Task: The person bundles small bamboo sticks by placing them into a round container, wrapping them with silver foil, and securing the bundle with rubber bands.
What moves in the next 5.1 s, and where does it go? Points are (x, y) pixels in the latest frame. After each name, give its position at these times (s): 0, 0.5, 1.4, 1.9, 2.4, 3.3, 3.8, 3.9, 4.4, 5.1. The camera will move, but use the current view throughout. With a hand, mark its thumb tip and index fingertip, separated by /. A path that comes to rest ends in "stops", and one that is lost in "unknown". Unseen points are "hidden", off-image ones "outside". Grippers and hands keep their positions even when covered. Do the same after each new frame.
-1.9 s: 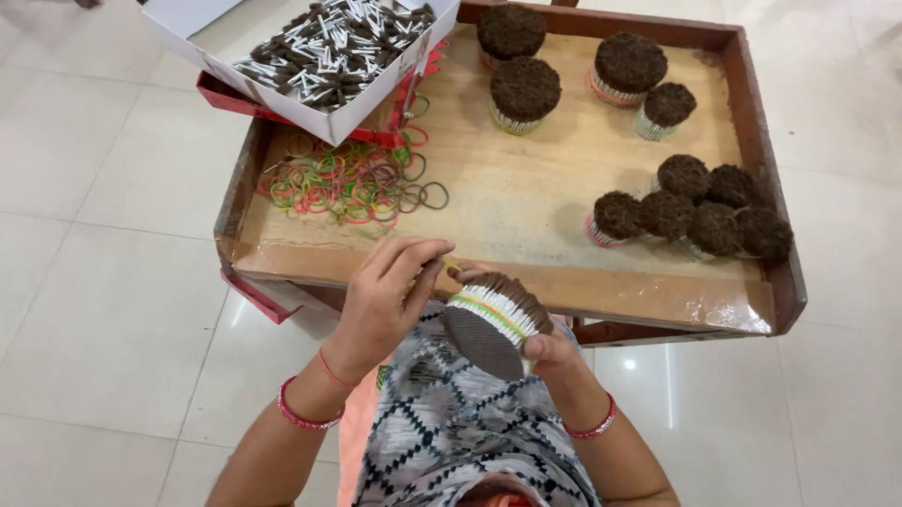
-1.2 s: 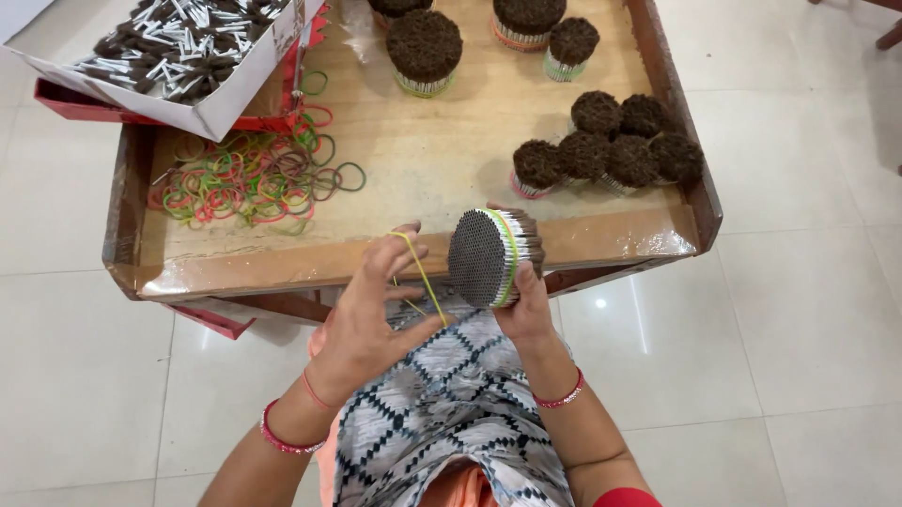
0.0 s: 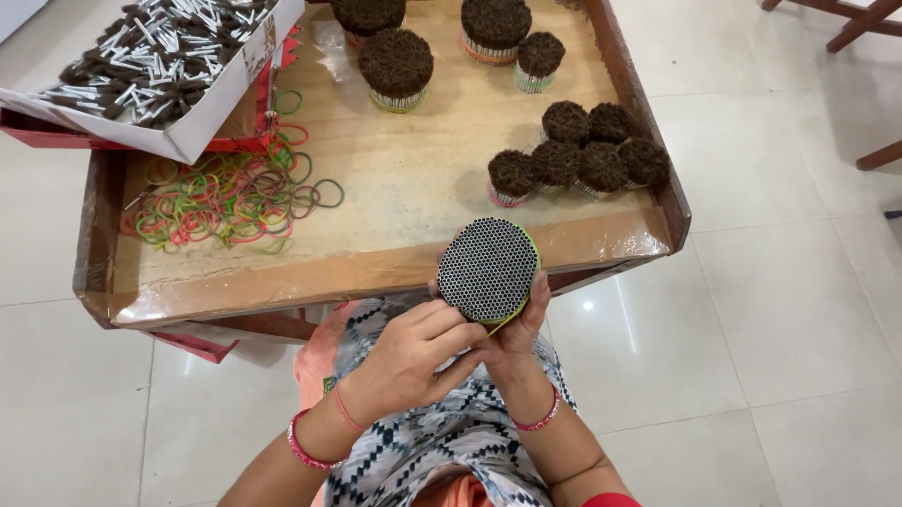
large brush-tip bundle with yellow-green bands: (489, 270) (520, 246) (460, 291) (444, 303) (423, 212) (361, 122) (359, 99) stops
small brush-tip bundle with green band: (538, 61) (538, 61) (538, 61) (538, 61) (538, 61) (538, 61) (540, 53) (542, 58) (436, 186) (425, 164)
small brush-tip bundle with pink band: (510, 177) (510, 177) (510, 177) (510, 177) (510, 177) (510, 177) (510, 177) (510, 177) (510, 177) (462, 194)
small brush-tip bundle: (554, 166) (554, 166) (554, 166) (554, 166) (554, 166) (554, 166) (554, 166) (554, 166) (554, 166) (471, 145)
yellow rubber band: (493, 328) (406, 295) (420, 296) (428, 277) hidden hidden hidden hidden hidden hidden
left hand: (482, 357)/(485, 336) (300, 313)/(306, 286) (455, 353)/(416, 236) (414, 294)/(430, 242) (372, 238)/(372, 245) (358, 241)/(352, 245) (364, 242)/(356, 244) (366, 243)/(359, 245) (385, 226)/(374, 209) (418, 197)/(419, 130)
right hand: (551, 268)/(492, 233) (583, 250)/(502, 189) (437, 361)/(472, 256) (428, 366)/(446, 278) (413, 262)/(406, 175) (360, 174)/(330, 107) (514, 80)/(578, 16) (511, 89)/(569, 33) (476, 219)/(497, 150) (464, 225)/(504, 129)

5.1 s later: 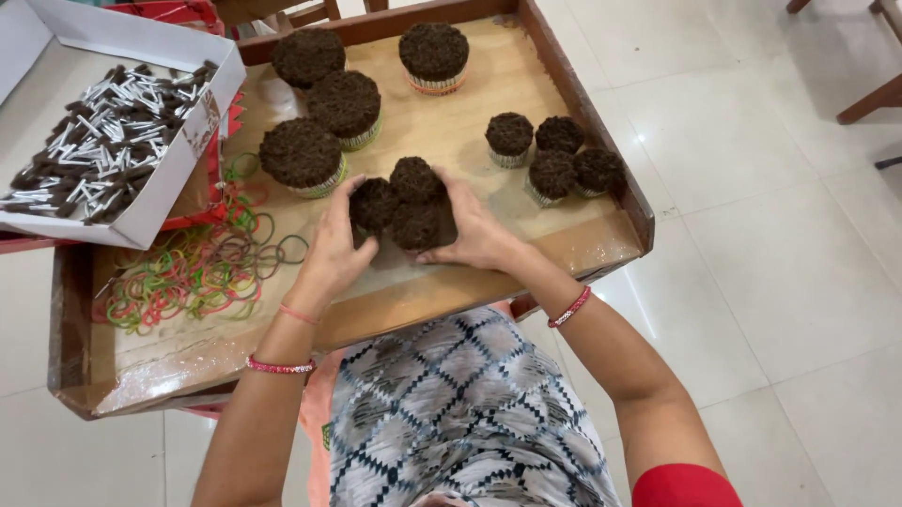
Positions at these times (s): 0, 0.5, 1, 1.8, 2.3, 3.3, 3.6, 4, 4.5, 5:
small brush-tip bundle with green band: (372, 207) (363, 229) (367, 231) (370, 228) (370, 228) (370, 228) (370, 228) (370, 228) (369, 217) (370, 217)
small brush-tip bundle with pink band: (416, 228) (414, 249) (415, 247) (415, 248) (415, 248) (415, 248) (415, 248) (415, 248) (409, 245) (404, 243)
small brush-tip bundle: (414, 180) (410, 203) stops
red rubber band: hidden hidden hidden hidden hidden (365, 345) (412, 272) (408, 268) (410, 264) hidden
left hand: (372, 240)/(359, 177) (364, 266)/(339, 205) (373, 268)/(341, 209) (247, 336)/(239, 316) (197, 261)/(183, 251) (322, 355)/(327, 344) (342, 323)/(368, 275) (329, 227)/(344, 187) (340, 228)/(351, 199) (397, 273)/(344, 193)
right hand: (421, 258)/(443, 160) (422, 285)/(422, 180) (423, 284)/(429, 183) (456, 275)/(465, 213) (393, 339)/(389, 326) (413, 329)/(403, 320) (475, 304)/(451, 266) (460, 258)/(440, 175) (437, 255)/(430, 186) (421, 274)/(420, 174)

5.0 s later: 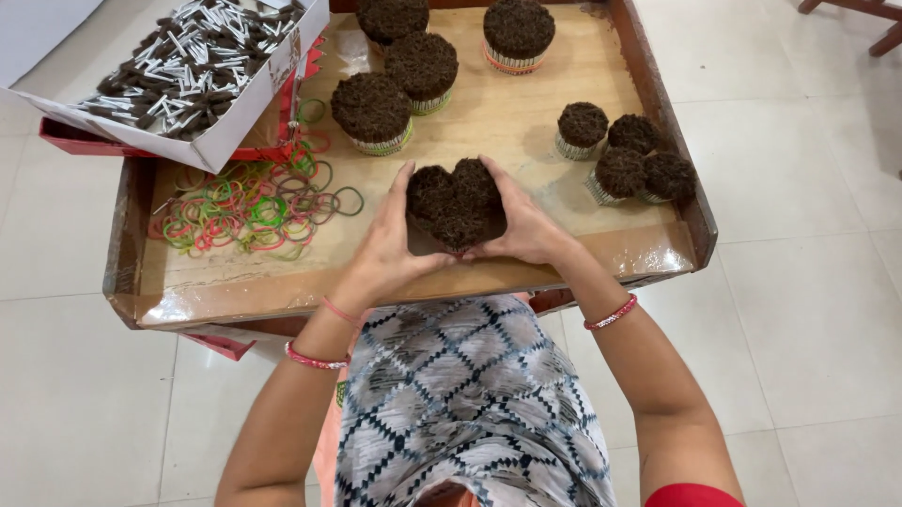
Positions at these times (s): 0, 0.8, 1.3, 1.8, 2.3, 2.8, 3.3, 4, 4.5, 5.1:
small brush-tip bundle with pink band: (458, 225) (441, 217) hidden hidden hidden hidden hidden hidden hidden hidden
small brush-tip bundle: (474, 183) (452, 172) hidden hidden hidden hidden hidden hidden hidden hidden
large combined bunch of brush tips: hidden hidden (434, 202) (426, 216) (423, 220) (422, 218) (452, 241) (487, 233) (473, 209) (442, 200)
green rubber band: hidden hidden hidden hidden hidden hidden hidden (476, 288) (411, 246) (346, 204)
left hand: (447, 254)/(411, 163) (419, 239)/(391, 144) (424, 247)/(395, 147) (346, 227)/(342, 188) (429, 271)/(384, 168) (421, 266)/(385, 164) (431, 298)/(461, 257) (461, 334)/(473, 313) (382, 247)/(376, 200) (436, 250)/(405, 154)
right hand: (469, 259)/(485, 157) (468, 246)/(482, 155) (440, 255)/(465, 165) (465, 268)/(479, 183) (440, 269)/(438, 165) (434, 266)/(427, 164) (475, 264)/(455, 225) (531, 253)/(476, 221) (454, 246)/(517, 164) (446, 254)/(479, 145)

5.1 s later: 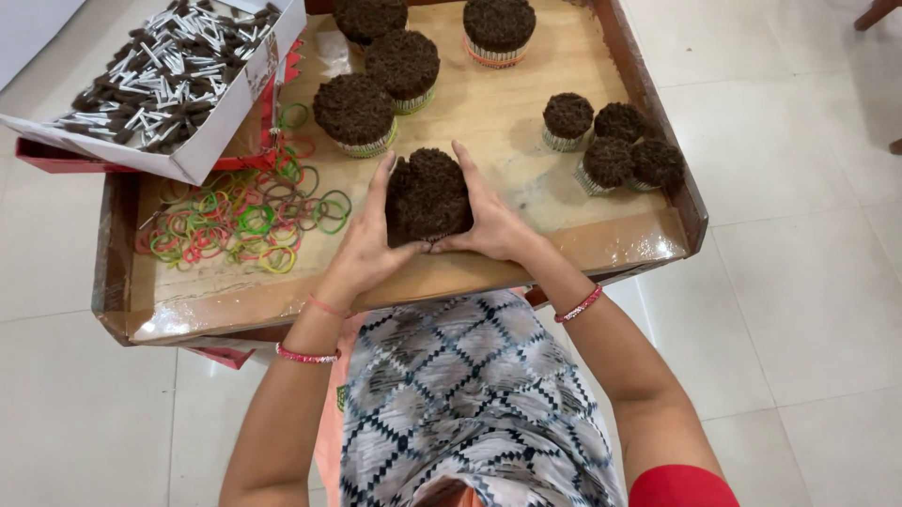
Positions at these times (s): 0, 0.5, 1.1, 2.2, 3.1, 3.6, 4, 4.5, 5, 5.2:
large combined bunch of brush tips: (428, 196) (427, 201) (428, 201) (422, 204) (444, 214) (460, 241) (462, 205) (435, 200) stops
left hand: (425, 247)/(388, 151) (381, 229)/(358, 152) (403, 253)/(372, 165) (378, 257)/(355, 191) (414, 241)/(394, 172) (435, 288)/(489, 248) (409, 225)/(423, 182) (401, 220)/(394, 182) (408, 215)/(392, 168) (414, 213)/(395, 164)
right hand: (436, 250)/(464, 138) (445, 256)/(482, 149) (448, 254)/(442, 130) (441, 265)/(463, 140) (454, 248)/(443, 188) (474, 270)/(446, 209) (446, 262)/(489, 146) (425, 242)/(396, 163) (430, 226)/(416, 188) (431, 227)/(416, 190)

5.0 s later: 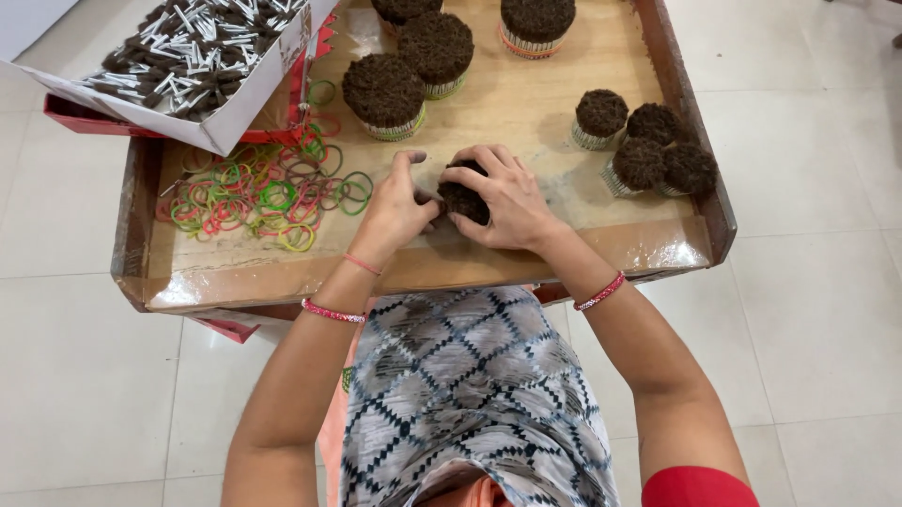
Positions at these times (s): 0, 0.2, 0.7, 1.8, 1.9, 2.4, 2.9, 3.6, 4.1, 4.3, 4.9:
large combined bunch of brush tips: (468, 193) (468, 193) (471, 192) (483, 181) (489, 182) (505, 180) (498, 170) (524, 187) (524, 187) (524, 187) (516, 169)
small banded brush-tip bundle: hidden hidden hidden hidden hidden (487, 228) (489, 236) (467, 229) (485, 105) (545, 76) (548, 86)
left hand: (433, 205)/(420, 155) (439, 204)/(424, 152) (438, 206)/(425, 168) (472, 238)/(461, 164) (488, 250)/(487, 169) (495, 254)/(506, 179) (505, 260)/(519, 196) (488, 244)/(492, 184) (506, 130)/(500, 73) (558, 101)/(562, 49) (516, 112)/(520, 99)
right hand: (457, 218)/(447, 178) (458, 219)/(446, 181) (457, 222)/(450, 167) (486, 220)/(504, 151) (495, 205)/(508, 150) (537, 166)/(531, 147) (550, 157)/(540, 141) (576, 181)/(573, 159) (567, 202)/(582, 177) (568, 202)/(583, 180) (499, 260)/(550, 173)

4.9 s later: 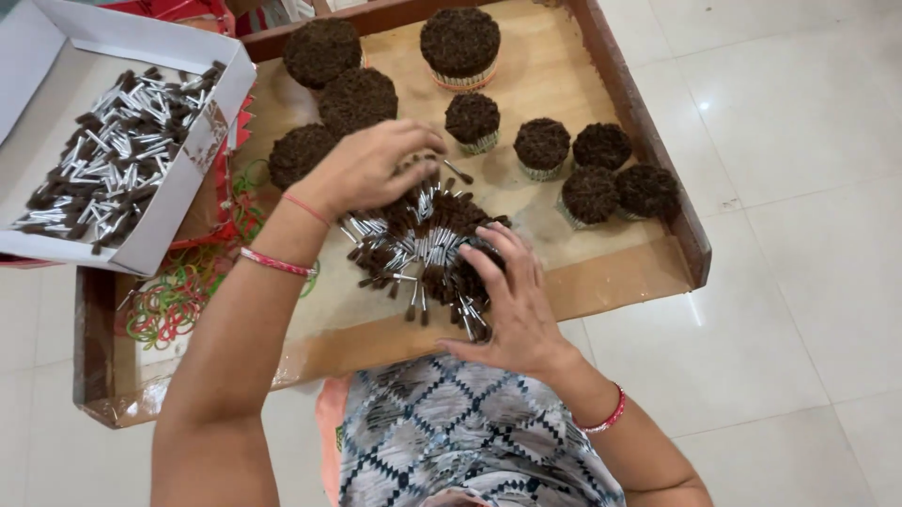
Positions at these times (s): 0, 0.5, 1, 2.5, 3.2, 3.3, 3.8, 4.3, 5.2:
large combined bunch of brush tips: (428, 248) (430, 254) (428, 259) (430, 269) stops
handful of silver brush tips: hidden hidden hidden (367, 248) (404, 291) (410, 296) (428, 369) (438, 358) (411, 311)
left hand: (434, 169)/(439, 152) (419, 204)/(420, 188) (389, 234)/(383, 217) (364, 251)/(377, 234) (388, 326)/(403, 304) (397, 328)/(378, 293) (426, 417)/(440, 347) (357, 290)/(353, 252) (389, 318)/(393, 295)
right hand: (439, 334)/(468, 244) (454, 295)/(468, 228) (466, 273)/(468, 215) (447, 334)/(430, 317) (413, 256)/(397, 258) (411, 264)/(397, 263) (421, 348)/(412, 340) (414, 366)/(414, 354) (414, 275)/(398, 271)

